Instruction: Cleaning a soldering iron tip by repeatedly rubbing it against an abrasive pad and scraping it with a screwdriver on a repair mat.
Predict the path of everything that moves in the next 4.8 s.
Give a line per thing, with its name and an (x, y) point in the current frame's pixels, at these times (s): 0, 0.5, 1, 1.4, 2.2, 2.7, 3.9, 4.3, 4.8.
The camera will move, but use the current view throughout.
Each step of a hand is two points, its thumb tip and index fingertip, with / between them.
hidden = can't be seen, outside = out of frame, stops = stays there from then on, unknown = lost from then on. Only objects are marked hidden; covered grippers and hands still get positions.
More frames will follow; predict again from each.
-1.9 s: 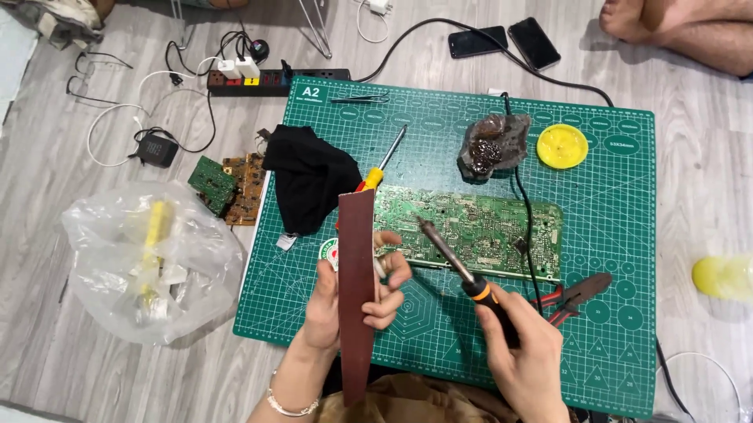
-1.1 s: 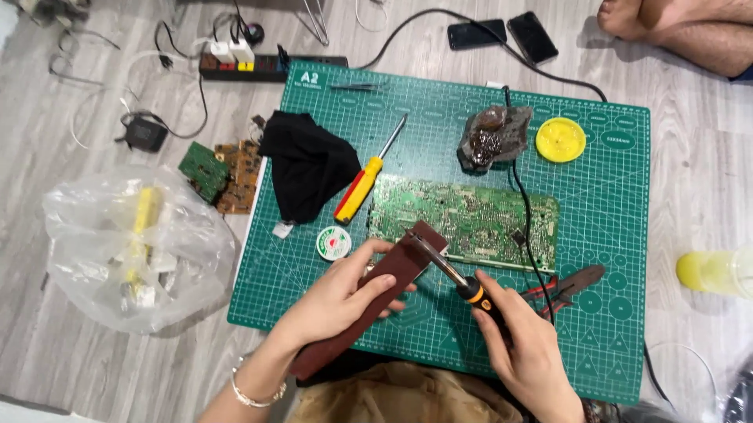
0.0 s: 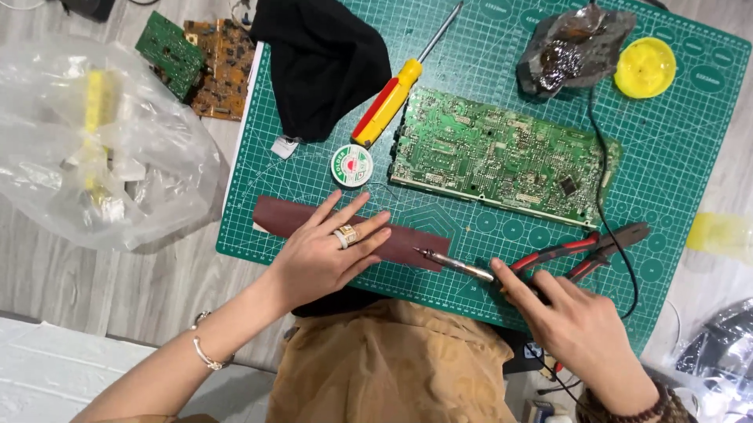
dark red sandpaper strip: (351, 233) (357, 263) (367, 279) (367, 284) (382, 251) (385, 248) (391, 271) (457, 295) (595, 325)
soldering iron with black and orange handle: (499, 281) (493, 313) (511, 314) (498, 316) (547, 337) (535, 337) (571, 337) (656, 335) (590, 348)
left hand: (375, 254)/(387, 229) (383, 285)/(393, 254) (395, 299)/(402, 266) (393, 308)/(404, 273) (360, 250)/(372, 236) (360, 245)/(373, 234) (389, 283)/(391, 257) (471, 313)/(504, 270) (617, 353)/(713, 326)
right hand: (522, 295)/(499, 254) (503, 322)/(494, 281) (530, 321)/(516, 296) (520, 328)/(502, 295) (556, 346)/(544, 313) (542, 339)/(532, 315) (571, 349)/(586, 312) (682, 363)/(634, 297) (622, 379)/(578, 298)

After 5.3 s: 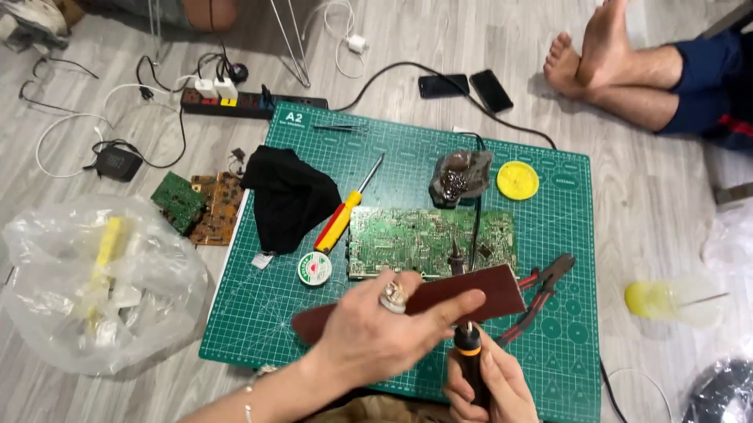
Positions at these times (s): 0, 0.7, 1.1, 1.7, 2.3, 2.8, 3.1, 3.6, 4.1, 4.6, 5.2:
dark red sandpaper strip: (412, 304) (397, 279) (398, 270) (416, 301) (411, 286) (411, 279) (410, 306) (398, 273) (401, 320) (389, 328) (390, 340)
soldering iron with black and orange handle: (467, 341) (460, 336) (460, 336) (470, 346) (469, 343) (467, 337) (462, 341) (460, 343) (474, 324) (482, 321) (472, 338)
left hand: (444, 314)/(472, 280) (447, 308)/(473, 275) (444, 291)/(473, 267) (456, 315)/(485, 283) (458, 323)/(484, 289) (446, 302)/(478, 274) (450, 313)/(478, 281) (432, 296)/(444, 249) (400, 294)/(427, 287) (403, 326)/(420, 272) (403, 334)/(424, 284)
right hand: (484, 347)/(454, 313) (478, 353)/(448, 320) (480, 349)/(446, 321) (491, 348)/(453, 332) (489, 350)/(451, 329) (487, 343)/(445, 323) (482, 347)/(445, 328) (476, 342)/(442, 313) (472, 342)/(481, 302) (481, 334)/(491, 297) (478, 341)/(488, 308)

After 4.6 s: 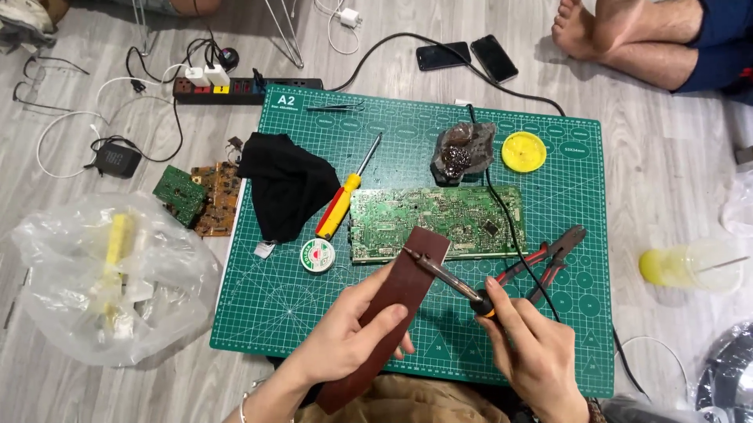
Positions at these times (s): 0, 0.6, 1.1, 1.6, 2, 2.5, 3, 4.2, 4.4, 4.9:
dark red sandpaper strip: (387, 317) (388, 329) (390, 326) (409, 317) (435, 253) (402, 292) (391, 283) (398, 294) (400, 300) (397, 281)
soldering iron with black and orange handle: (484, 305) (475, 323) (477, 322) (471, 321) (476, 320) (477, 324) (473, 323) (479, 332) (478, 332) (477, 320)
left hand: (400, 314)/(416, 259) (401, 323)/(422, 271) (401, 322)/(423, 271) (420, 318)/(440, 269) (437, 295)/(434, 227) (433, 295)/(475, 269) (423, 293)/(472, 268) (433, 297)/(479, 267) (432, 300)/(479, 268) (426, 298)/(472, 266)
right hand: (484, 318)/(491, 280) (481, 325)/(489, 292) (473, 331)/(479, 294) (484, 326)/(460, 298) (494, 323)/(458, 283) (499, 329)/(466, 299) (489, 338)/(468, 301) (501, 334)/(460, 308) (499, 334)/(461, 314) (496, 331)/(461, 301)

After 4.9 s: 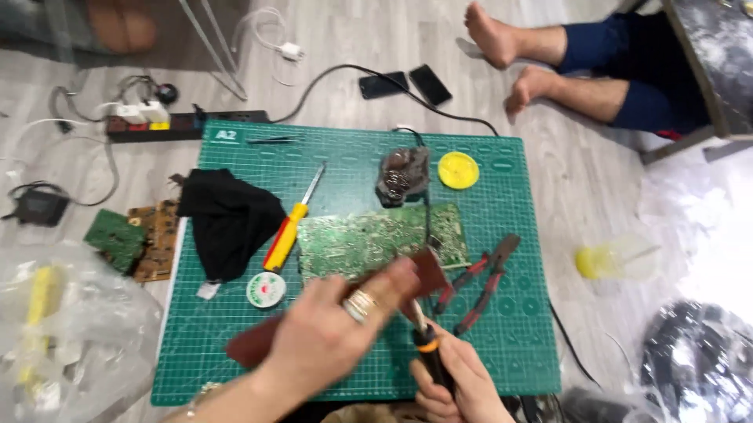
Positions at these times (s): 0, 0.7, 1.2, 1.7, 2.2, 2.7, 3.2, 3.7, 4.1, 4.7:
dark red sandpaper strip: (341, 310) (349, 291) (360, 311) (371, 296) (345, 265) (339, 271) (355, 318) (354, 336) (356, 334) (350, 305)
soldering iron with black and orange handle: (426, 338) (405, 323) (408, 328) (405, 316) (401, 303) (431, 306) (425, 321) (437, 316) (435, 313) (425, 319)
left hand: (372, 324)/(411, 288) (352, 302)/(402, 271) (384, 302)/(357, 289) (366, 294)/(410, 275) (367, 290)/(334, 296) (337, 298)/(339, 250) (358, 308)/(375, 258) (360, 324)/(382, 268) (361, 325)/(383, 267) (352, 319)/(366, 265)
right hand: (444, 347)/(410, 321) (415, 339)/(399, 304) (415, 338)/(405, 329) (402, 330)/(407, 316) (402, 321)/(405, 313) (431, 324)/(418, 309) (425, 339)/(420, 314) (430, 335)/(440, 294) (435, 333)/(440, 294) (421, 338)/(425, 299)

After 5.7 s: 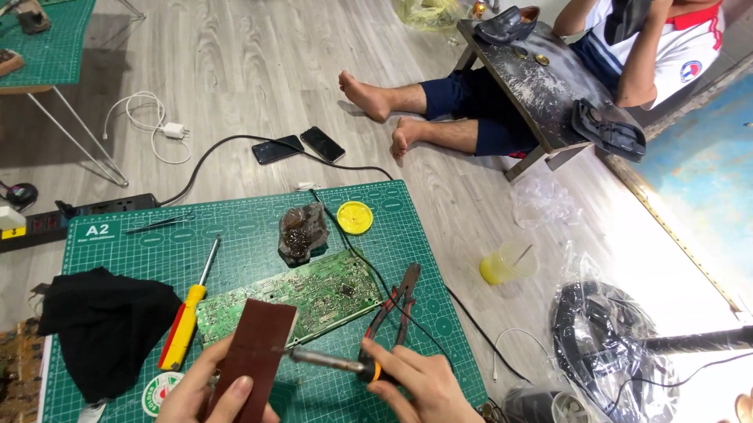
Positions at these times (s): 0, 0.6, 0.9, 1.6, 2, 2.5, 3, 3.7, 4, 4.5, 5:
dark red sandpaper strip: (248, 376) (237, 410) (234, 417) outside outside outside (230, 422) outside outside outside (229, 421)
soldering iron with black and orange handle: (369, 370) (380, 366) (381, 366) (381, 373) (380, 377) (380, 381) (383, 376) (389, 372) (379, 384) (380, 384) (376, 403)
left hand: (243, 384)/(245, 336) (246, 388)/(260, 338) (246, 389)/(261, 337) (237, 380)/(257, 341) (237, 381)/(258, 342) (237, 384)/(259, 343) (238, 388)/(259, 346) (237, 389)/(263, 344) (238, 388)/(261, 347) (236, 388)/(262, 344) (238, 382)/(254, 341)
right hand: (368, 385)/(360, 345) (386, 385)/(374, 340) (387, 384)/(376, 339) (387, 389)/(377, 343) (385, 391)/(378, 346) (388, 390)/(383, 347) (391, 382)/(386, 344) (395, 371)/(396, 342) (388, 380)/(385, 349) (385, 392)/(381, 352) (386, 394)/(355, 395)

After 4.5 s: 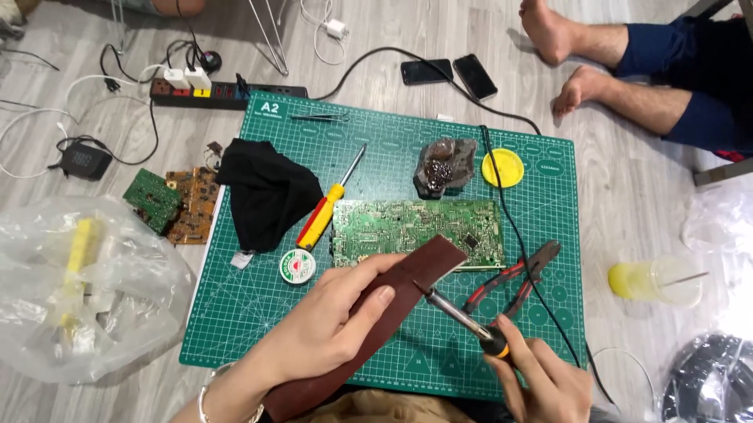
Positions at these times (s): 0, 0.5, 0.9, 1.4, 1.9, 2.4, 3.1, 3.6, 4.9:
dark red sandpaper strip: (369, 327) (375, 317) (372, 327) (363, 331) (362, 333) (365, 330) (363, 322) (366, 319) (372, 278)
soldering iron with black and orange handle: (494, 343) (480, 357) (477, 349) (487, 349) (490, 351) (473, 358) (477, 344) (477, 347) (525, 306)
left hand: (387, 291)/(415, 261) (391, 287)/(411, 254) (391, 292)/(416, 264) (384, 297)/(412, 276) (385, 294)/(413, 276) (388, 286)/(413, 273) (381, 274)/(406, 254) (378, 269)/(401, 252) (375, 223)/(396, 208)
right hand: (494, 352)/(508, 314) (498, 355)/(457, 339) (495, 345)/(454, 334) (499, 344)/(467, 326) (506, 347)/(472, 329) (494, 352)/(461, 330) (477, 353)/(489, 318) (486, 352)/(493, 323) (499, 316)/(485, 296)

